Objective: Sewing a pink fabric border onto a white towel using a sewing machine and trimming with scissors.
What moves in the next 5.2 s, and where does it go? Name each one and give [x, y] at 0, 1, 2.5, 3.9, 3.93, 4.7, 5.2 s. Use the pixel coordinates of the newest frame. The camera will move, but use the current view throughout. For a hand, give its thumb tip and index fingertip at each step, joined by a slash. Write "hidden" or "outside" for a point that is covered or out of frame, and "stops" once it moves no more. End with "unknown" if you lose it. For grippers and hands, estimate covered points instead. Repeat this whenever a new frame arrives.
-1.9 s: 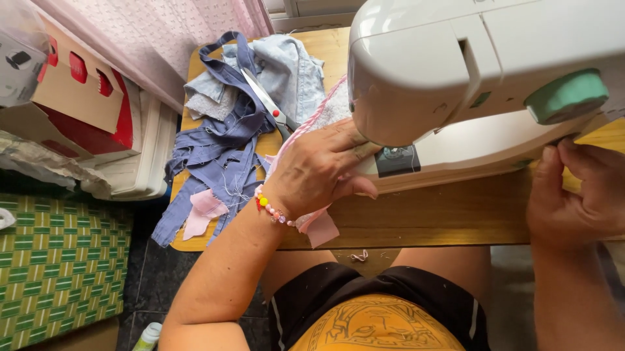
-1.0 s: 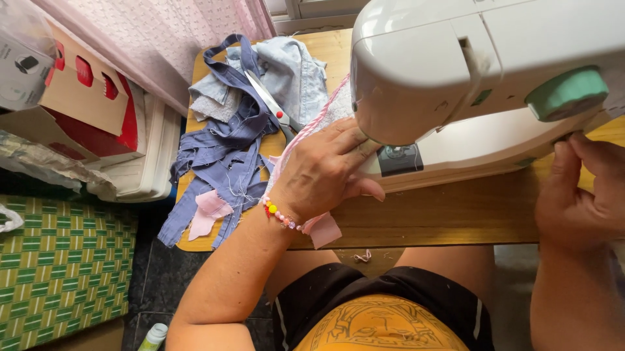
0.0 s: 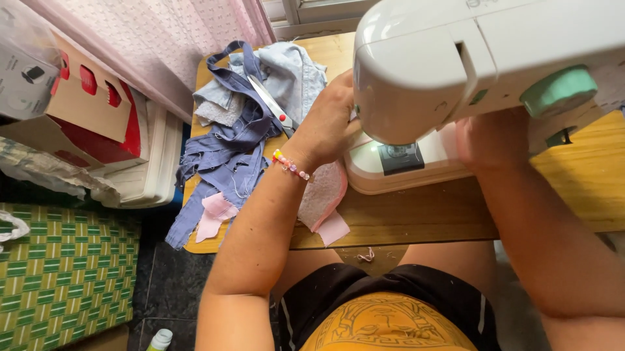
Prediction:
white towel with pink border: [322, 193] [312, 207] [308, 188] [308, 227] stops
red and black handled scissors: [282, 117] [282, 117] [243, 83] [337, 223] [337, 223] [336, 222] [329, 223]
left hand: [375, 111]/[377, 114] [297, 159]/[293, 161] [313, 182]/[311, 182] [307, 181]/[305, 193] [308, 181]/[306, 193] [308, 180]/[304, 195] [309, 184]/[305, 198]
right hand: [472, 105]/[470, 101] [305, 136]/[299, 134] [303, 110]/[295, 94] [349, 278]/[344, 250] [347, 278]/[343, 250] [336, 267]/[341, 254] [336, 274]/[336, 257]

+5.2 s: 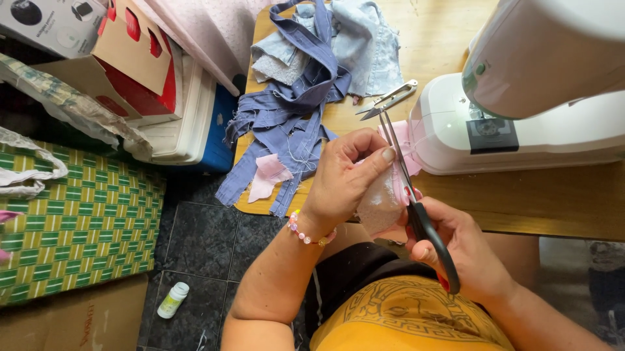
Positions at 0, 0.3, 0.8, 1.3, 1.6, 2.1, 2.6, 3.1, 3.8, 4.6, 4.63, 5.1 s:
white towel with pink border: [383, 198] [382, 198] [383, 194] [382, 184] [374, 186] [358, 167] [351, 159] [253, 213] [337, 199] [312, 174] [312, 174] [289, 164]
red and black handled scissors: [411, 195] [410, 195] [425, 185] [482, 211] [484, 222] [486, 217] [483, 217] [404, 175] [348, 125] [325, 110] stops
long pink fabric strip: [408, 151] [408, 151] [408, 151] [408, 151] [408, 151] [408, 151] [408, 151] [408, 151] [381, 208] [429, 235] [438, 239] [425, 266]
left hand: [393, 150]/[384, 166] [392, 150]/[380, 167] [371, 147]/[382, 149] [362, 133]/[364, 135] [353, 138]/[341, 145] [323, 129]/[316, 131] [301, 111]/[303, 113] [150, 276]/[141, 211] [271, 121]/[262, 106] [318, 136]/[320, 116] [335, 147]/[338, 129] [335, 218]/[326, 204]
right hand: [415, 249]/[403, 233] [405, 242]/[405, 232] [430, 236]/[412, 222] [492, 263]/[541, 259] [516, 262]/[538, 242] [522, 260]/[542, 235] [517, 261]/[520, 220] [418, 222]/[452, 228] [363, 131]/[359, 125] [447, 207]/[429, 219] [454, 205]/[436, 219] [418, 229]/[431, 226]

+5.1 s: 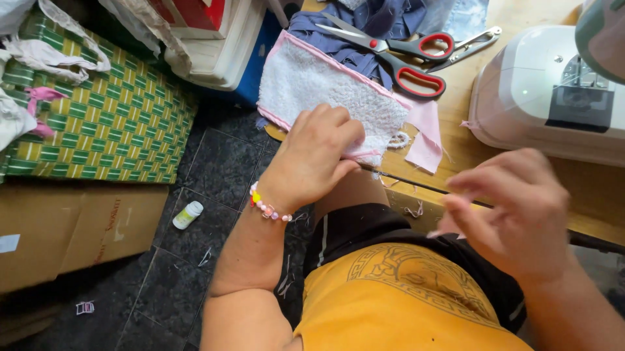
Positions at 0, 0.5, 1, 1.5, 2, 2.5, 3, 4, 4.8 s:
white towel with pink border: [327, 98] [279, 56] [442, 196] [515, 155] [492, 138] [487, 113] [519, 117] [562, 142] [562, 142]
long pink fabric strip: [447, 224] [469, 229] [486, 232] [500, 235] [524, 230] [614, 125] outside [577, 156] [552, 143]
short pink fabric scrap: [425, 135] [395, 119] [401, 121] [409, 122] [409, 122] hidden hidden hidden hidden
left hand: [360, 165]/[356, 147] [223, 64]/[225, 56] [517, 138]/[494, 136] [572, 90]/[551, 77] [576, 134]/[612, 109] [552, 152]/[600, 110] [584, 179]/[624, 107] [492, 98]/[536, 94] [493, 65]/[473, 88]
right hand: [446, 193]/[461, 194] [382, 198]/[395, 143] [436, 206]/[439, 218] [506, 176]/[489, 173] [532, 181]/[548, 171] outside outside [585, 199]/[606, 156] [588, 196]/[557, 219]

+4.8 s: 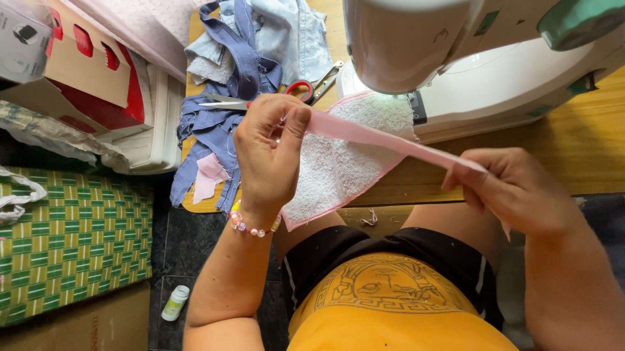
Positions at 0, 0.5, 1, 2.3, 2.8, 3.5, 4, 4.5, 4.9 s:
white towel with pink border: [344, 161] [344, 161] [344, 161] [344, 161] [344, 161] [344, 161] [354, 163] [360, 165] [364, 157]
long pink fabric strip: [391, 142] [391, 142] [378, 138] [443, 171] [415, 125] [397, 159] [397, 165] [399, 158] [400, 156]
left hand: [305, 107]/[310, 124] [300, 99]/[299, 113] [267, 100]/[263, 70] [284, 172]/[297, 149] [271, 111]/[261, 90] [351, 57]/[369, 30] [390, 116]/[370, 111] [391, 121]/[388, 75] [392, 119]/[389, 73]
right hand: [455, 167]/[447, 193] [457, 169]/[466, 204] [463, 169]/[451, 152] [563, 132]/[558, 132] [535, 133]/[547, 133] [423, 230]/[434, 220] [416, 228]/[431, 223] [468, 70]/[475, 103] [458, 59]/[458, 72]

